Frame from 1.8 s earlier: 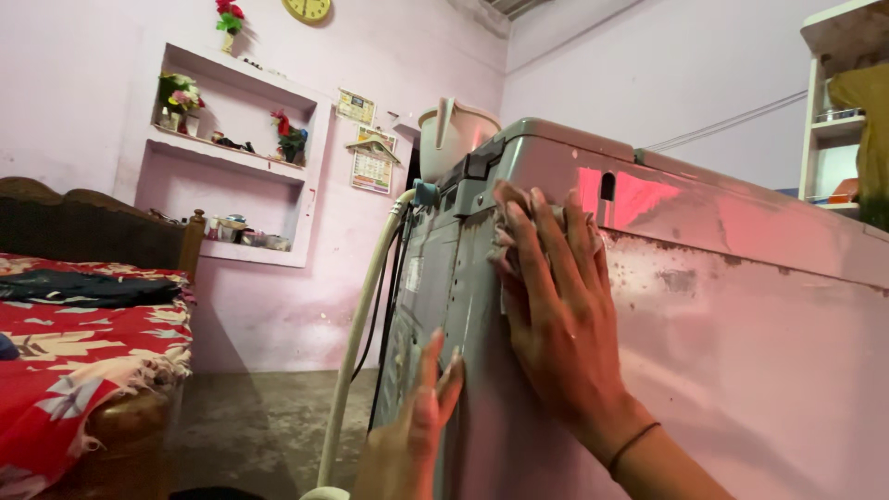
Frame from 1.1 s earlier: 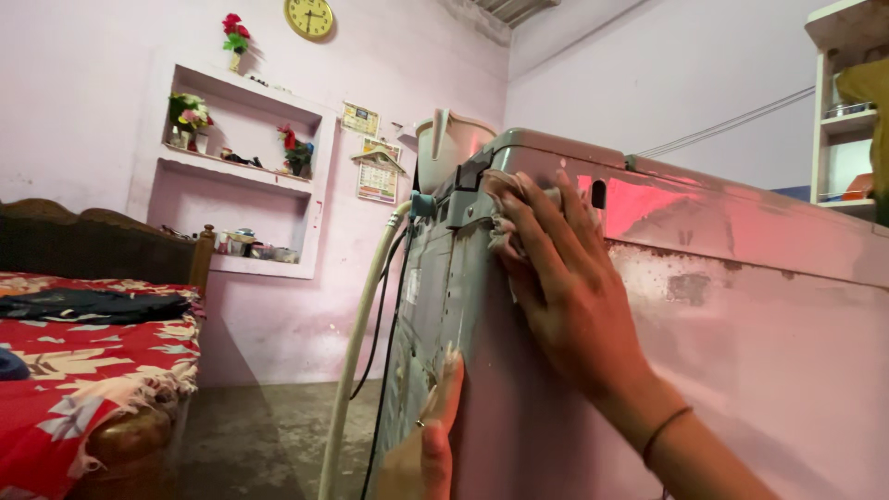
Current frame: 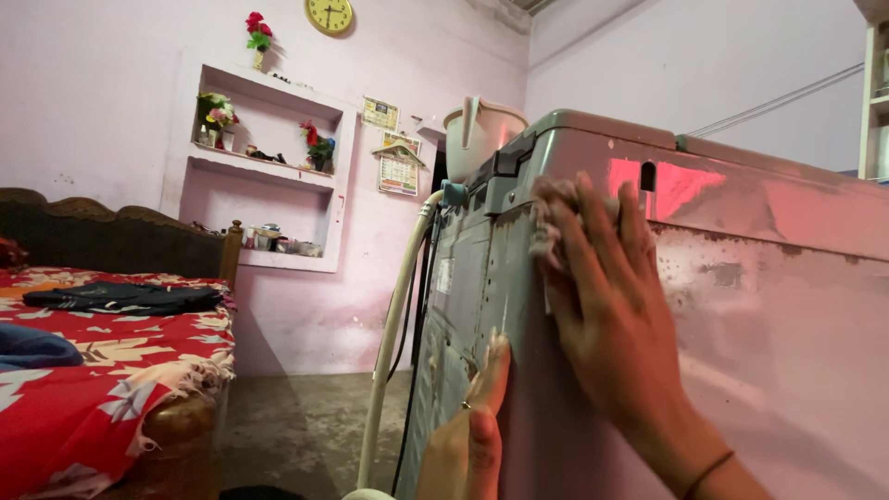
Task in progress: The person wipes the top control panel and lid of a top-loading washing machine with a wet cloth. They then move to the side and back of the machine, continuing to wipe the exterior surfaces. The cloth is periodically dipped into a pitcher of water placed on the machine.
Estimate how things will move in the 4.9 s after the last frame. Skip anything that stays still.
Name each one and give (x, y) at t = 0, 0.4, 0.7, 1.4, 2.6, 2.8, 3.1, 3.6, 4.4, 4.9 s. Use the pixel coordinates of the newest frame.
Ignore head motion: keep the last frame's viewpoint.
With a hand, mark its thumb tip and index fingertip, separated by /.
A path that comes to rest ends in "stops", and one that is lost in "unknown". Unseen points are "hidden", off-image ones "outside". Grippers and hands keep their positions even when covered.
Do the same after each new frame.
crumpled pinkish-grey cloth: (581, 229) (581, 231) (575, 269) (559, 325) (562, 323) (566, 289) (555, 337) (555, 354) (544, 371) (544, 420)
left hand: (472, 417)/(496, 344) (483, 421)/(497, 344) (471, 418)/(492, 342) (461, 414)/(492, 345) (443, 415)/(502, 339) (443, 419)/(491, 348) (433, 409)/(502, 344) (431, 412)/(492, 344) (413, 397)/(470, 334) (412, 370)/(461, 367)
right hand: (546, 270)/(559, 202) (548, 268)/(558, 201) (537, 309)/(549, 249) (525, 364)/(533, 299) (534, 374)/(538, 299) (534, 331)/(538, 266) (529, 385)/(528, 316) (527, 395)/(528, 329) (519, 415)/(515, 345) (520, 465)/(534, 401)

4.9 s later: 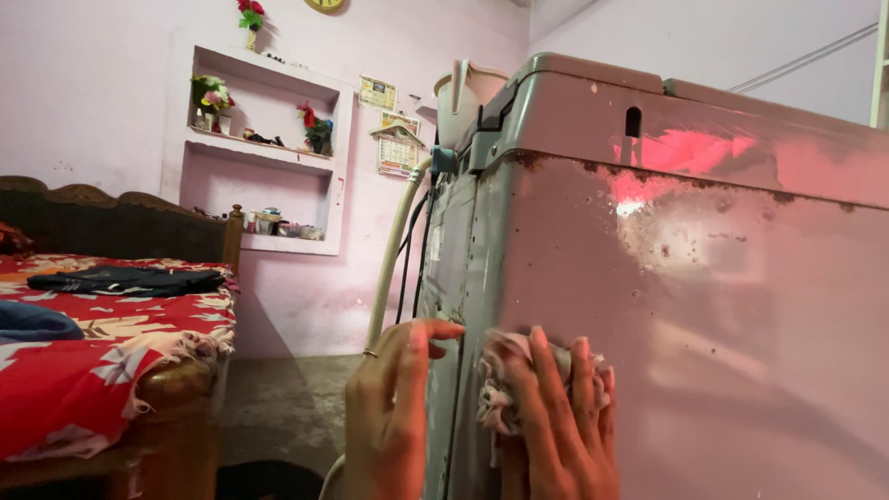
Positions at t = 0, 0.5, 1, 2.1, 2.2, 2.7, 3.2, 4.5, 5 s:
crumpled pinkish-grey cloth: (535, 382) (529, 402) (525, 401) (555, 355) (550, 353) (600, 340) (617, 327) (596, 232) (573, 230)
left hand: (401, 332)/(452, 331) (423, 333)/(459, 334) (432, 337)/(465, 337) (468, 339)/(457, 287) (463, 339)/(450, 279) (484, 342)/(460, 283) (474, 340)/(464, 284) (461, 336)/(422, 268) (460, 336)/(414, 268)
right hand: (512, 426)/(525, 363) (498, 443)/(510, 396) (481, 439)/(498, 389) (512, 385)/(548, 337) (507, 390)/(541, 334) (564, 361)/(600, 308) (588, 357)/(619, 298) (558, 282)/(586, 206) (540, 288)/(573, 213)

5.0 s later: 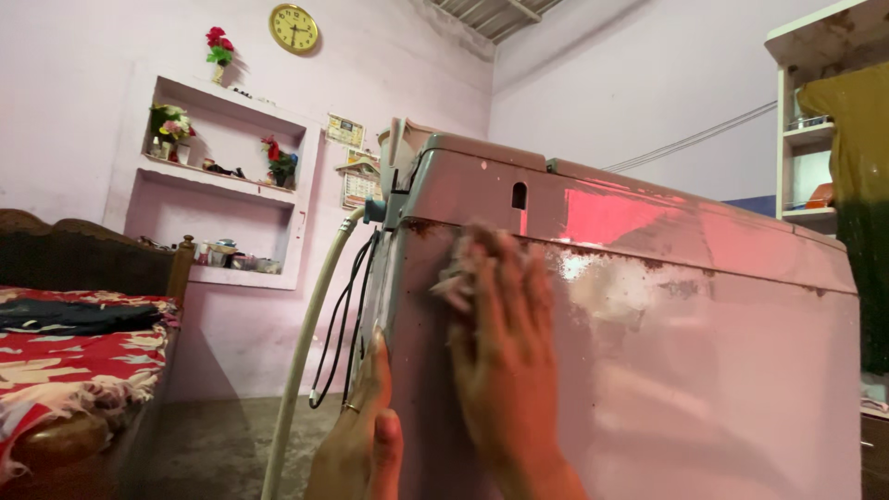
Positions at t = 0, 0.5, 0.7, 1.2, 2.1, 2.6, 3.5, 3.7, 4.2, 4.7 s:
crumpled pinkish-grey cloth: (486, 275) (525, 277) (463, 268) (479, 275) (532, 309) (461, 343) (432, 378) (506, 388) (472, 386) (599, 372)
left hand: (374, 371)/(344, 305) (373, 374)/(340, 307) (373, 376)/(338, 305) (373, 377)/(334, 305) (372, 378)/(325, 308) (330, 382)/(349, 319) (292, 416)/(378, 341) (303, 413)/(342, 325) (398, 388)/(336, 312) (396, 390)/(345, 326)
right hand: (459, 326)/(485, 259) (487, 297)/(523, 245) (436, 318)/(457, 249) (449, 329)/(479, 261) (505, 347)/(534, 289) (431, 380)/(464, 315) (386, 420)/(421, 358) (472, 418)/(506, 358) (432, 429)/(461, 361) (566, 402)/(600, 349)

